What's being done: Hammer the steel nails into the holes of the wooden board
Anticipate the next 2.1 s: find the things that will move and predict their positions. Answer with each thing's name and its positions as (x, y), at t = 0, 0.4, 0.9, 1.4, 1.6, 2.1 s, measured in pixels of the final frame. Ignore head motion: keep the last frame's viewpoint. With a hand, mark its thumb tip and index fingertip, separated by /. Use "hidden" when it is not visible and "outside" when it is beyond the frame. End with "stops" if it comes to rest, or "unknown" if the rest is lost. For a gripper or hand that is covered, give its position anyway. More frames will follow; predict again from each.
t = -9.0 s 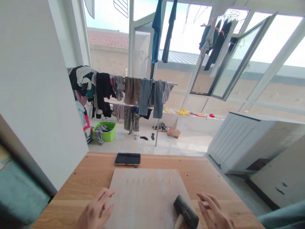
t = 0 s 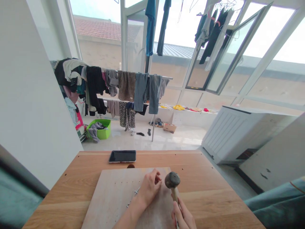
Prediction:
steel nail: hidden hidden hidden (148, 183) (152, 181) (154, 180)
left hand: (160, 183)/(162, 178) (153, 179)/(155, 177) (135, 193)/(140, 194) (144, 188)/(147, 188) (149, 181)/(151, 185) (152, 179)/(156, 184)

